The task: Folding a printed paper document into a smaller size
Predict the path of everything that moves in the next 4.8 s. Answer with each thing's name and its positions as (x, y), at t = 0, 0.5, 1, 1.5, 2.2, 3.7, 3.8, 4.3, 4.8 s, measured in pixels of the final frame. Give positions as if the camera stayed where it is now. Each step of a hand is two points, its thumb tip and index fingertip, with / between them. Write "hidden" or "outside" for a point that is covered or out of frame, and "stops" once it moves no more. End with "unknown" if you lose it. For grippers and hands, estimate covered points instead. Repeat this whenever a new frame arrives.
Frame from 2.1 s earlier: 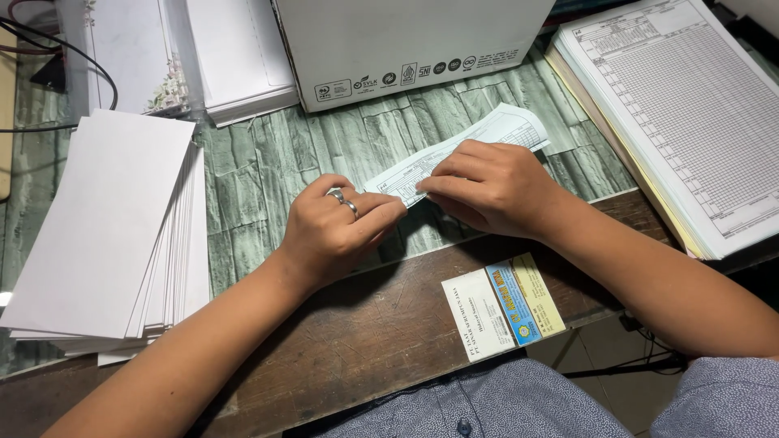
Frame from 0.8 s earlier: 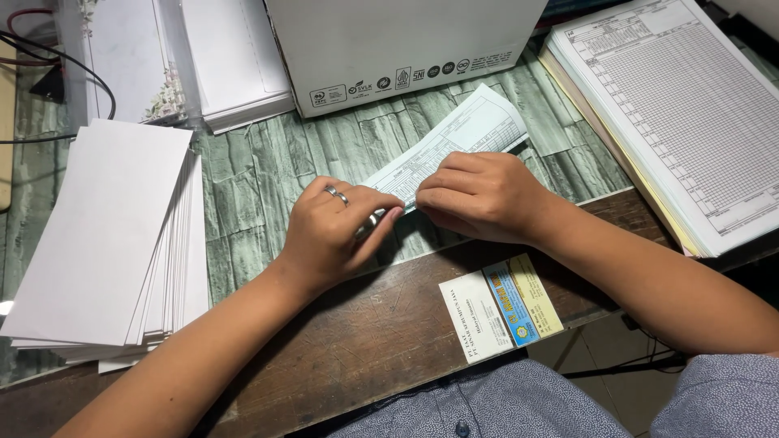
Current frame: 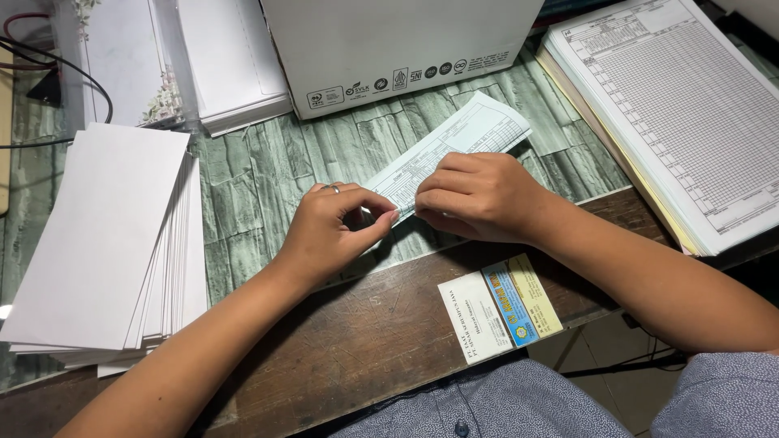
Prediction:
pale blue printed form: (432, 164) (430, 166) (430, 165) (437, 168) (436, 169) (395, 160) (395, 164) (389, 169) (386, 163)
left hand: (394, 213)/(392, 210) (397, 218)/(401, 215) (392, 210)/(391, 214) (393, 208)/(397, 200) (386, 208)/(388, 203) (303, 143)/(307, 143) (300, 141)/(304, 142) (296, 139)/(299, 139) (294, 142)/(298, 140)
right hand: (417, 207)/(424, 205) (421, 204)/(423, 204) (421, 200)/(419, 202) (421, 198)/(416, 202) (421, 191)/(414, 197) (458, 134)/(449, 123) (464, 129)/(448, 120) (454, 145)/(455, 145) (465, 131)/(465, 116)

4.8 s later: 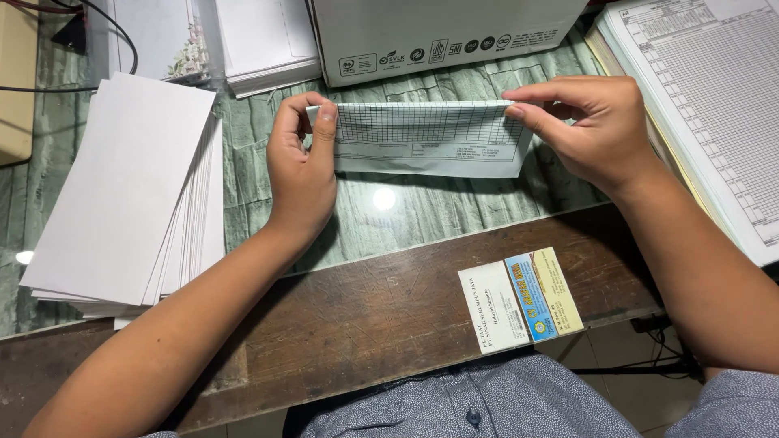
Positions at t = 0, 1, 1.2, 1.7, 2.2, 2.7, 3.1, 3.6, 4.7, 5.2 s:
pale blue printed form: (421, 139) (399, 237) (388, 257) (388, 261) (429, 226) (489, 132) (496, 126) (457, 184) (436, 160) (480, 114)
left hand: (327, 107)/(331, 106) (431, 200)/(414, 184) (422, 206)/(421, 212) (421, 209)/(428, 218) (411, 201)/(420, 211) (408, 161)/(410, 165) (391, 134)/(402, 152) (407, 177)/(387, 146) (433, 198)/(412, 174) (425, 220)/(423, 206)
right hand: (509, 111)/(510, 95) (464, 172)/(457, 168) (457, 178)/(449, 179) (467, 183)/(463, 192) (497, 132)/(488, 140) (575, 35)/(566, 46) (616, 20)/(603, 35) (505, 103)/(503, 111) (493, 106)/(490, 114) (566, 49)/(564, 74)

